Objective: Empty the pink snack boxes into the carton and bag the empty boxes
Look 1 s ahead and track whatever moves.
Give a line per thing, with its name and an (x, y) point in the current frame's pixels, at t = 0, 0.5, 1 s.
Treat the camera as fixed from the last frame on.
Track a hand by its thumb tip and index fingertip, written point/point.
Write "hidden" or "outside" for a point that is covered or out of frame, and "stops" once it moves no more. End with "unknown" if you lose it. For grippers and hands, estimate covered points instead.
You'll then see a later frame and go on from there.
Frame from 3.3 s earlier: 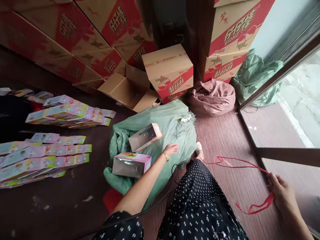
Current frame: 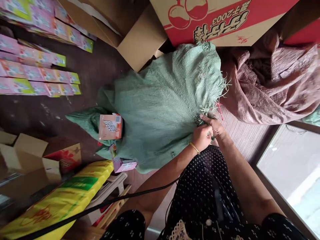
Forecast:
red plastic string: (219, 109) (214, 108) (208, 105)
green woven sack: (162, 107) (156, 105) (157, 100)
left hand: (206, 135)/(211, 136) (194, 141)/(196, 118) (183, 120)/(186, 111)
right hand: (201, 112)/(201, 114) (200, 118)/(202, 116) (185, 115)/(185, 119)

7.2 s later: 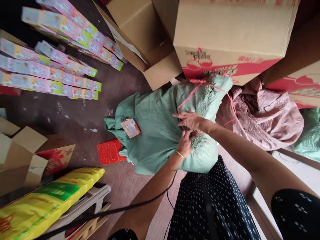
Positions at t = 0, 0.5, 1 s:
red plastic string: (200, 87) (215, 92) (208, 86)
green woven sack: (167, 127) (165, 135) (161, 132)
right hand: (187, 128)/(180, 128) (225, 66)/(220, 70) (156, 83)/(153, 85)

